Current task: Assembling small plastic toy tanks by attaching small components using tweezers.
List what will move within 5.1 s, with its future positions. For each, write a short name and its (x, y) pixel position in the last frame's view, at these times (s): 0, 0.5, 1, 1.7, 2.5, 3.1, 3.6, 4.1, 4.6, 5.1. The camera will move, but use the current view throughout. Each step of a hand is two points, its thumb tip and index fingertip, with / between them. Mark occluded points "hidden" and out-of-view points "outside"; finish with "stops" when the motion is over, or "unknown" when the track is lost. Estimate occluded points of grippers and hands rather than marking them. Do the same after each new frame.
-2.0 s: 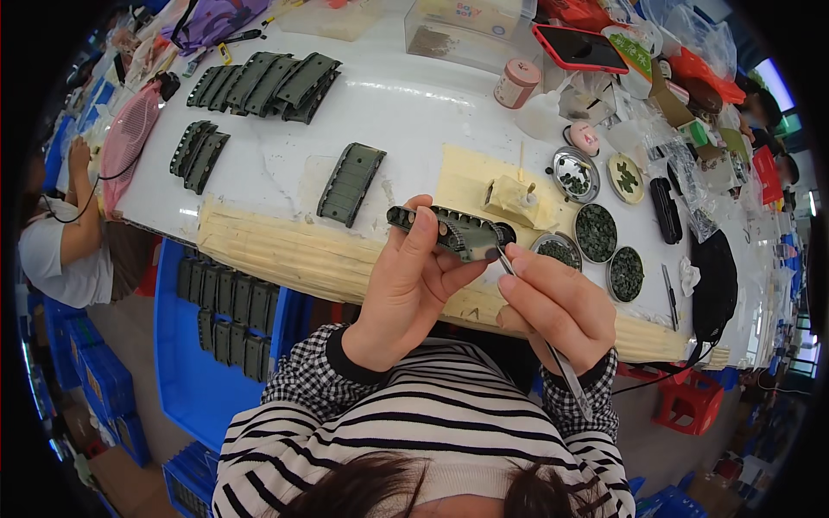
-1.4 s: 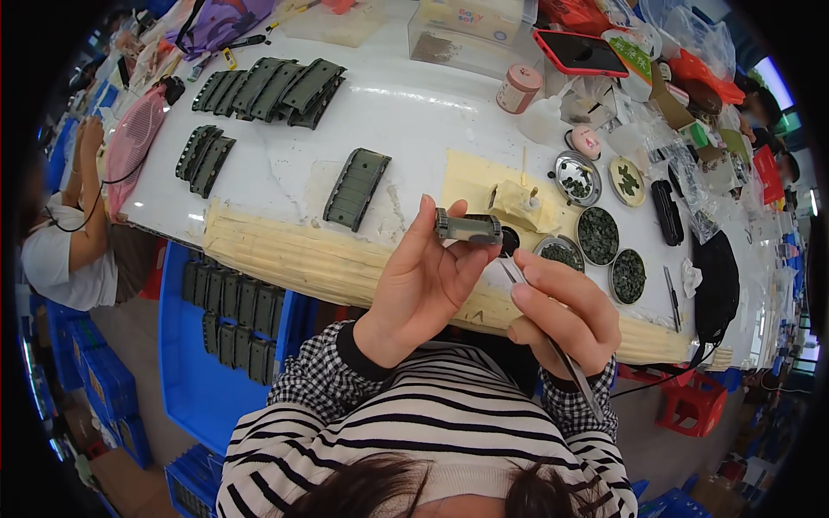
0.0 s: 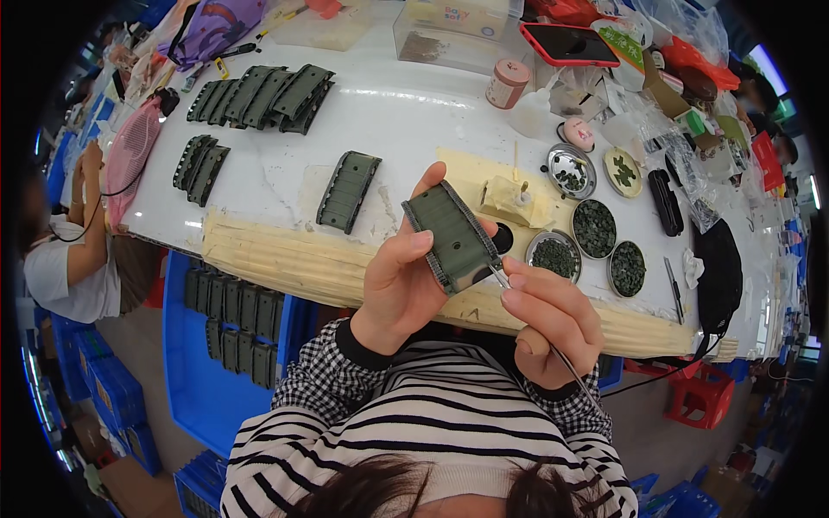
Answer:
green toy tank hull: (452, 236) (440, 233) (457, 249) (493, 299) (485, 281) (477, 271) (417, 238) (427, 244) (438, 243) (437, 242)
metal tweezers: (548, 337) (620, 280) (600, 261) (576, 286) (544, 343) (576, 300) (549, 264) (555, 325) (544, 320) (541, 322)
left hand: (420, 233)/(443, 163) (429, 234)/(436, 176) (459, 249)/(449, 190) (482, 259)/(489, 291) (472, 252)/(486, 282) (467, 250)/(482, 216) (421, 236)/(418, 191) (425, 229)/(431, 206) (435, 226)/(445, 211) (436, 225)/(445, 212)
right hand: (493, 331)/(508, 291) (596, 258)/(592, 251) (585, 249)/(584, 246) (545, 280)/(526, 277) (489, 333)/(503, 293) (538, 283)/(532, 272) (517, 248)/(517, 242) (519, 310)/(509, 292) (503, 306)/(493, 289) (491, 309)/(487, 288)

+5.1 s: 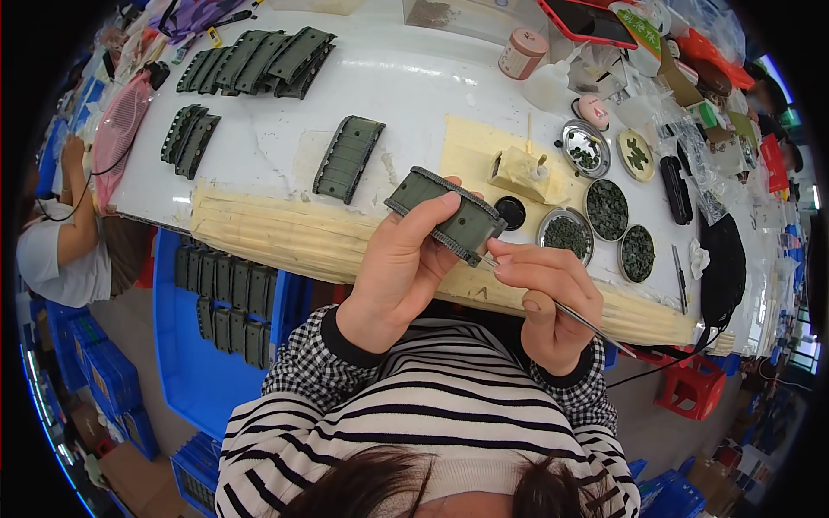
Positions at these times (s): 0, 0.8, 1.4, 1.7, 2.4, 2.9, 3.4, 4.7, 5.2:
green toy tank hull: (446, 215) (452, 219) (452, 219) (453, 219) (452, 207) (467, 216) (464, 213) (454, 158) (465, 172)
metal tweezers: (558, 307) (549, 323) (550, 326) (550, 324) (591, 321) (544, 336) (543, 333) (604, 305) (591, 301)
left hand: (446, 196)/(455, 183) (450, 198)/(462, 185) (451, 199)/(461, 187) (452, 199)/(462, 187) (439, 191)/(465, 165) (453, 198)/(476, 175) (452, 193)/(473, 171) (386, 144)/(475, 154) (401, 151)/(489, 172)
right hand: (505, 290)/(503, 268) (497, 305)/(499, 277) (495, 307)/(500, 279) (498, 307)/(500, 279) (553, 330)/(550, 278) (486, 338)/(506, 288) (488, 333)/(501, 282) (595, 315)/(575, 259) (566, 295)/(556, 251)

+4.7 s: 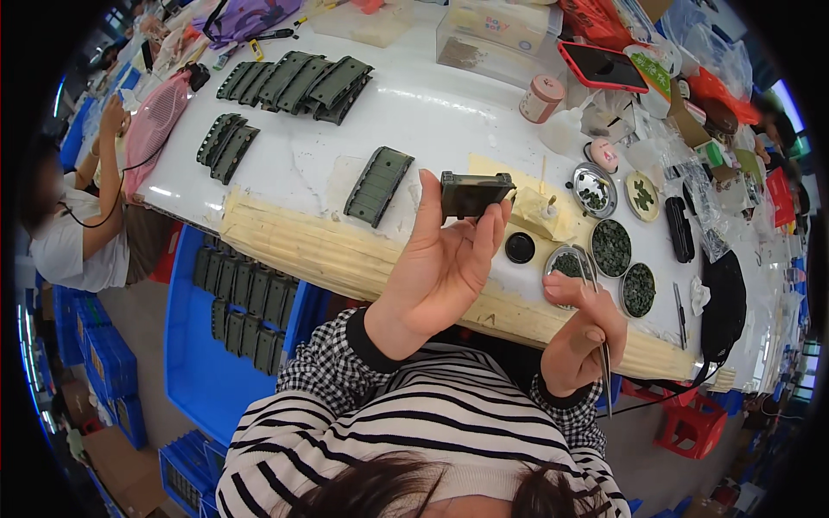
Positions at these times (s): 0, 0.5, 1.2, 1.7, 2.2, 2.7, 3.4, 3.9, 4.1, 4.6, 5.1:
green toy tank hull: (475, 194) (484, 207) (522, 275) (505, 330) (495, 293) (492, 290) (492, 290) (498, 293) (501, 297) (502, 302) (501, 304)
metal tweezers: (598, 329) (587, 325) (579, 310) (631, 304) (614, 265) (614, 258) (645, 286) (614, 312) (606, 317) (571, 338) (569, 342)
left hand: (417, 177)/(494, 192) (430, 184)/(505, 208) (463, 268)/(513, 254) (487, 341)/(520, 298) (496, 306)/(509, 266) (494, 304)/(504, 265) (496, 302)/(503, 256) (495, 316)/(505, 269) (494, 320)/(507, 274) (494, 323)/(508, 277) (498, 327)/(508, 276)
right hand: (590, 337)/(575, 288) (565, 319)/(559, 280) (504, 298)/(572, 287) (610, 310)/(614, 284) (607, 251)/(612, 248) (613, 252)/(618, 249) (621, 260)/(623, 246) (563, 282)/(572, 272) (555, 285)/(567, 274) (544, 288)/(556, 273) (543, 298)/(551, 274)

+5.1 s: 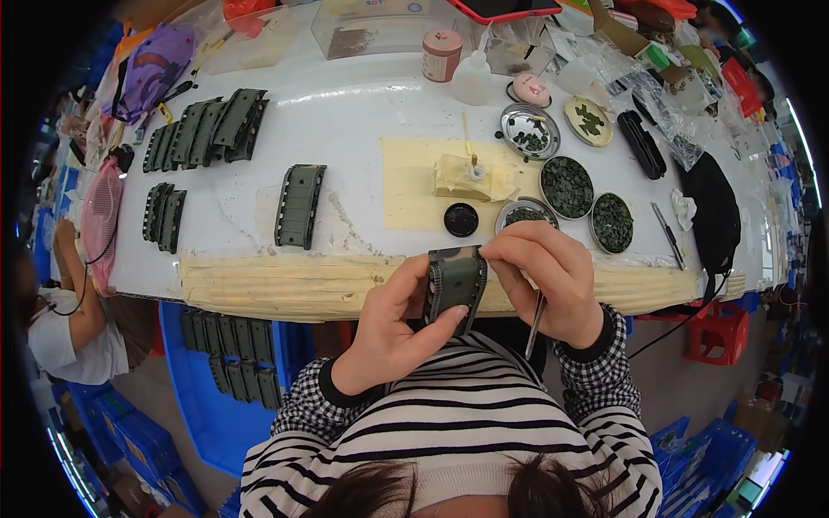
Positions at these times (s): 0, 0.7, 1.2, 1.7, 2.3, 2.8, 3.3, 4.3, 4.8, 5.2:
green toy tank hull: (455, 287) (442, 277) (442, 280) (435, 278) (448, 287) (443, 294) (449, 288) (433, 260) (428, 265) (426, 272)
metal tweezers: (538, 311) (653, 237) (627, 227) (650, 234) (567, 300) (522, 313) (518, 325) (552, 269) (520, 312) (512, 319)
left hand: (458, 313)/(453, 257) (453, 299)/(450, 249) (452, 299)/(450, 253) (445, 297)/(442, 248) (454, 305)/(451, 256) (448, 301)/(455, 243) (449, 303)/(455, 232) (435, 281)/(432, 241) (437, 286)/(429, 244) (436, 293)/(421, 252)
right hand: (496, 269)/(493, 243) (633, 221)/(638, 215) (618, 224)/(623, 218) (626, 219)/(635, 221) (496, 263)/(498, 252) (471, 267)/(473, 249) (465, 277)/(469, 254) (496, 241)/(494, 215) (464, 258)/(468, 235) (460, 266)/(464, 240)

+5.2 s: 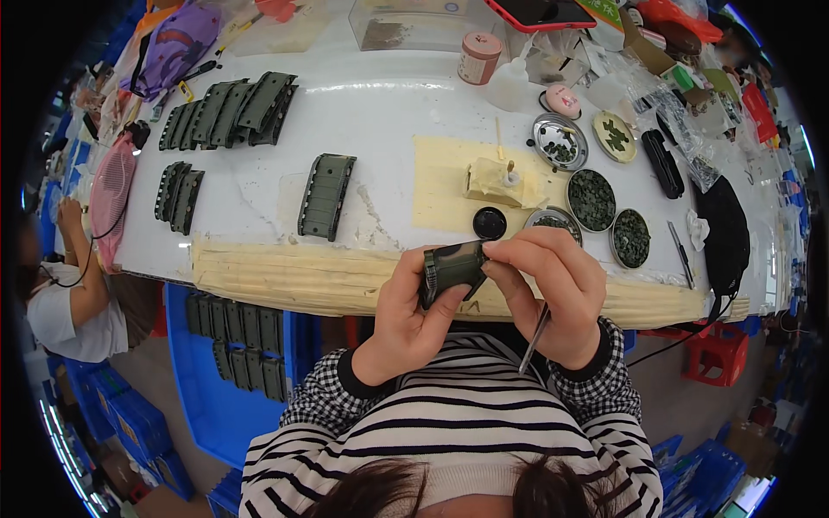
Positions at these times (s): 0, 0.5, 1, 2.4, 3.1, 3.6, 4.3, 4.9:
green toy tank hull: (453, 273) (440, 269) (443, 284) (456, 259) (453, 271) (418, 239) (369, 201) (365, 205)
metal tweezers: (539, 326) (571, 206) (617, 243) (582, 216) (579, 263) (576, 202) (619, 294) (628, 292)
thin glue applicator pin: (510, 167) (510, 167) (541, 175) (529, 173) (509, 229) (527, 170) (523, 180) (523, 180)
left hand: (461, 295)/(450, 254) (429, 261)/(449, 226) (421, 249)/(474, 234) (445, 265)/(440, 201) (472, 293)/(439, 212) (398, 229)/(410, 201) (378, 212)/(350, 185) (202, 200)/(158, 165)
right hand: (491, 270)/(499, 246) (538, 176)/(542, 161) (560, 179)/(567, 167) (542, 174)/(549, 162) (526, 214)/(517, 209) (543, 166)/(545, 160) (617, 228)/(615, 212) (618, 240)/(613, 231)

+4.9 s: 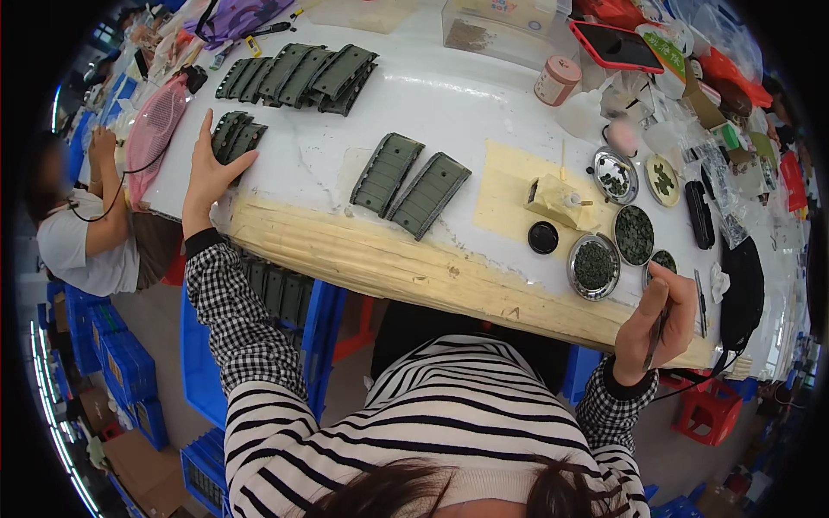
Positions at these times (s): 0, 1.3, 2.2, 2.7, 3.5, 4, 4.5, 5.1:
metal tweezers: (657, 324) (546, 357) (647, 320) (619, 286) (622, 309) (616, 304) (611, 309) (608, 309)
green toy tank hull: (246, 146) (423, 269) (497, 266) (508, 264) (542, 265) (550, 285) (545, 297) (542, 298)
left hand: (253, 155)/(213, 110) (403, 296)/(386, 272) (490, 286)/(503, 244) (502, 289)/(488, 214) (535, 273)/(536, 278) (524, 255)/(524, 287) (521, 254)/(522, 293) (518, 253)/(520, 293)
right hand: (657, 275)/(653, 266) (498, 331)/(519, 273) (694, 328)/(625, 283) (589, 276)/(591, 266) (579, 295)/(582, 282) (585, 299)/(574, 278) (576, 301)/(565, 286) (574, 301)/(564, 283)

